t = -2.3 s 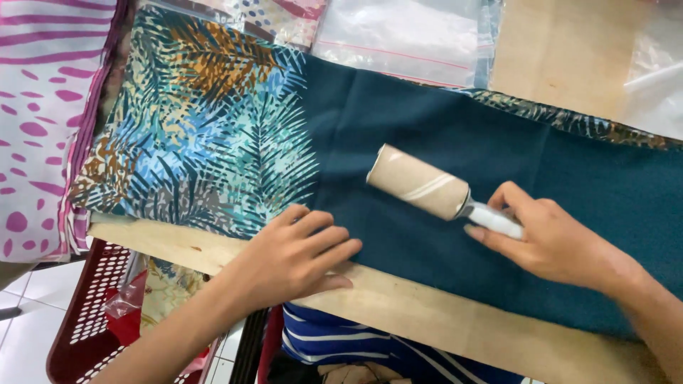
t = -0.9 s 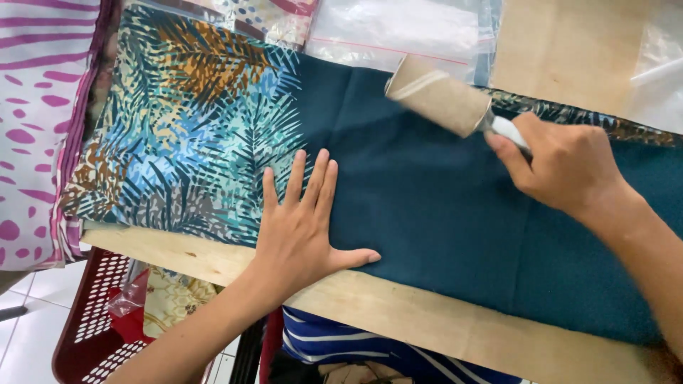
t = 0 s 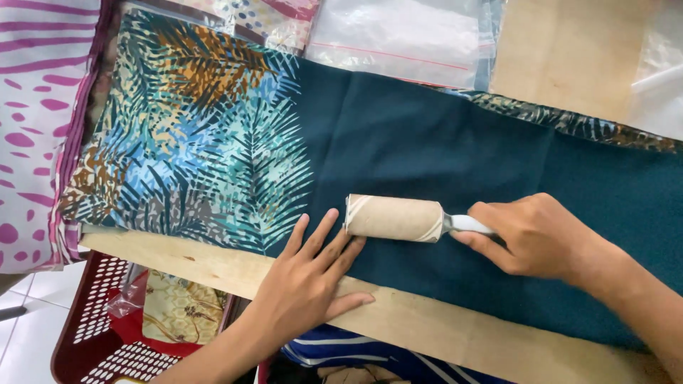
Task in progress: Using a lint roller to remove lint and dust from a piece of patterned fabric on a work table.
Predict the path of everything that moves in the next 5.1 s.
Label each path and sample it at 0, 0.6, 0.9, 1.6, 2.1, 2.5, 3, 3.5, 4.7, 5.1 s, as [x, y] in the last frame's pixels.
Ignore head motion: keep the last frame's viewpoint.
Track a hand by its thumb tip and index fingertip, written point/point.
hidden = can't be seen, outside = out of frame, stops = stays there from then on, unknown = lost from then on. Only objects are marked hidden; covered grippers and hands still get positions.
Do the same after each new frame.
lint roller with white handle: [412, 220] [449, 188] [445, 234] [467, 190] [466, 190] [507, 79] [459, 185] [496, 70] [501, 126] [486, 132]
left hand: [375, 299]/[362, 240] [350, 238]/[334, 246] [389, 190]/[392, 146] [397, 243]/[390, 136] [398, 248]/[390, 134] [399, 246]/[390, 133] [399, 248]/[388, 132] [399, 249]/[388, 133] [432, 84]/[421, 84] [431, 82]/[423, 80]
right hand: [463, 239]/[483, 236] [503, 220]/[507, 209] [500, 248]/[491, 238] [525, 209]/[525, 202] [523, 204]/[515, 192] [540, 116]/[558, 98] [523, 193]/[507, 183] [536, 112]/[548, 95] [565, 141]/[557, 152] [544, 142]/[555, 162]

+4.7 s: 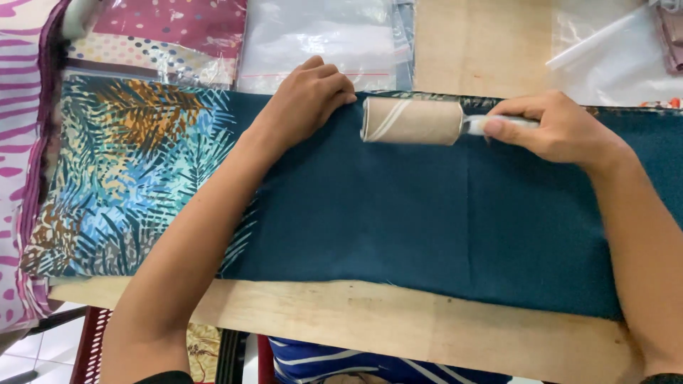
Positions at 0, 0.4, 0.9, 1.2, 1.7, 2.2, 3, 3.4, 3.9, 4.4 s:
lint roller with white handle: [429, 123] [418, 130] [443, 132] [461, 232] [444, 108] [464, 186] [496, 131] [493, 221] [504, 129] [525, 108]
left hand: [355, 95]/[346, 97] [351, 94]/[344, 93] [356, 128]/[353, 134] [375, 256]/[359, 181] [371, 251]/[338, 156] [357, 207]/[332, 138] [409, 299]/[415, 234] [425, 342]/[442, 275] [470, 182]/[469, 196] [437, 79]/[433, 70]
right hand: [486, 127]/[486, 138] [470, 131]/[488, 147] [515, 147]/[528, 151] [530, 239]/[526, 238] [492, 130]/[519, 120] [528, 203]/[530, 191] [543, 162]/[563, 169] [552, 225]/[579, 237] [560, 152]/[566, 189] [578, 140]/[575, 183]

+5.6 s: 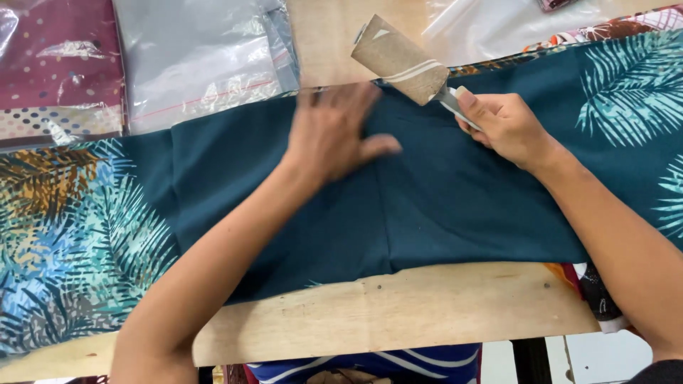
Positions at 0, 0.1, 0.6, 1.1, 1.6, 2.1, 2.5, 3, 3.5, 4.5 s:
lint roller with white handle: [411, 68] [412, 66] [411, 66] [401, 98] [378, 178] [386, 143] [373, 71] [379, 136] [383, 155] [366, 91]
left hand: [400, 145]/[375, 86] [401, 131]/[363, 66] [377, 200]/[375, 139] [318, 235]/[296, 191] [331, 270]/[286, 180] [351, 272]/[333, 216] [357, 319]/[385, 259] [355, 320]/[383, 259] stops
right hand: [462, 93]/[467, 134] [463, 92]/[467, 134] [463, 88]/[466, 131] [447, 142]/[454, 121] [431, 181]/[437, 187] [444, 152]/[443, 147] [418, 87]/[427, 71] [433, 133]/[428, 125] [444, 153]/[437, 147] [417, 106]/[422, 101]

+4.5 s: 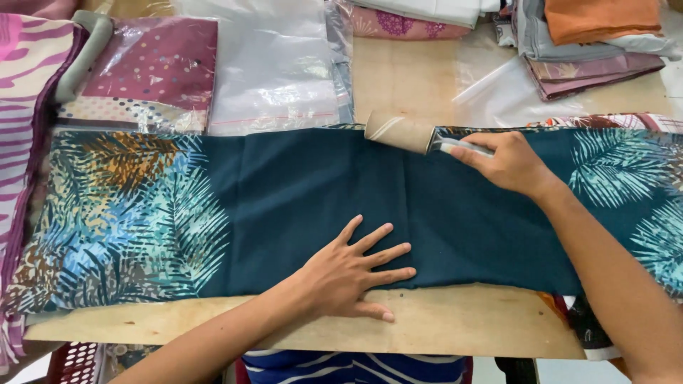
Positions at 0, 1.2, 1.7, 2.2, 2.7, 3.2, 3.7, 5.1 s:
lint roller with white handle: [413, 135] [406, 148] [395, 197] [391, 189] [395, 156] [390, 159] [411, 171] [372, 237]
left hand: [393, 321]/[417, 272] [390, 318]/[414, 270] [374, 295]/[392, 265] [375, 298]/[395, 270] [374, 329]/[397, 273] [372, 337]/[396, 274] [332, 199]/[322, 151] [317, 282]/[313, 203]
right hand: [454, 152]/[455, 149] [444, 163]/[444, 164] [438, 193]/[437, 201] [433, 187]/[432, 192] [440, 164]/[438, 170] [431, 166]/[435, 175] [455, 168]/[452, 178] [418, 223]/[452, 240]

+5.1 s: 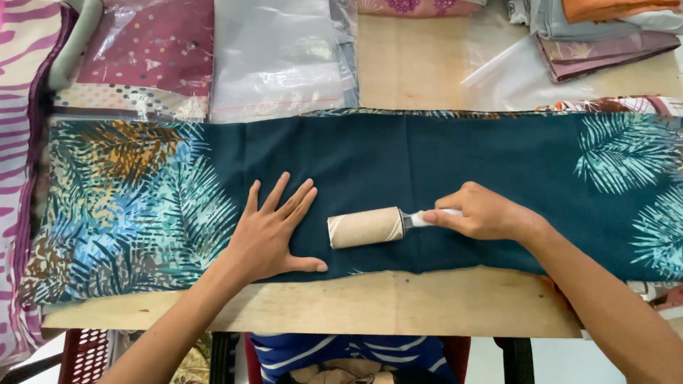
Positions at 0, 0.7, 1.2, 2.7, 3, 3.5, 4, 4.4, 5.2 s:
lint roller with white handle: [379, 225] [395, 206] [392, 200] [394, 196] [394, 159] [397, 145] [449, 223] [435, 126] [452, 149]
left hand: [325, 269]/[319, 191] [325, 270]/[316, 185] [330, 271]/[317, 182] [336, 262]/[318, 178] [336, 262]/[317, 179] [338, 263]/[320, 181] [348, 187]/[343, 142] [348, 194]/[342, 129] [358, 205]/[368, 167]
right hand: [424, 211]/[458, 228] [443, 196]/[472, 219] [439, 196]/[472, 209] [434, 187]/[472, 193] [436, 160]/[461, 174] [438, 148]/[460, 162] [493, 209]/[505, 218] [475, 132]/[483, 142] [504, 139]/[518, 177]

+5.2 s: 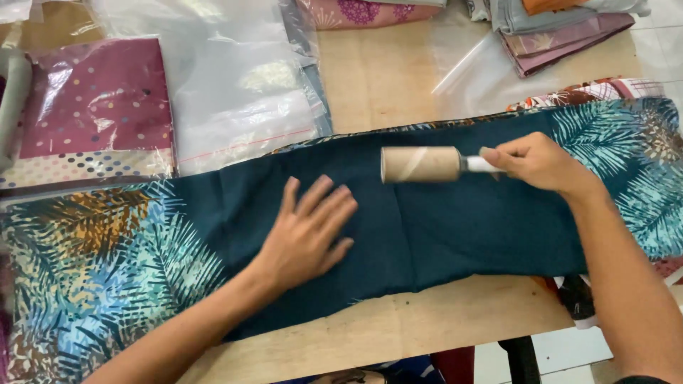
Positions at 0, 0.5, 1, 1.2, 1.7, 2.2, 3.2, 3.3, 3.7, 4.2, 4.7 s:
lint roller with white handle: [433, 164] [459, 244] [450, 131] [465, 209] [452, 130] [457, 209] [446, 121] [452, 115] [455, 207] [475, 228] [482, 225]
left hand: [350, 241]/[355, 204] [378, 330]/[406, 286] [401, 317]/[397, 284] [421, 305]/[435, 271] [412, 320]/[435, 285] [410, 322]/[435, 285] [410, 321]/[433, 282] [411, 321]/[434, 284] [417, 325]/[433, 284] [419, 284]/[415, 260] [402, 283]/[397, 233]
right hand: [484, 152]/[502, 185] [494, 222]/[514, 231] [495, 131]/[513, 164] [503, 186]/[529, 203] [493, 131]/[520, 165] [493, 187]/[518, 205] [489, 122]/[505, 150] [495, 120]/[510, 149] [498, 194]/[525, 210] [529, 217]/[546, 236] [534, 218]/[552, 240]

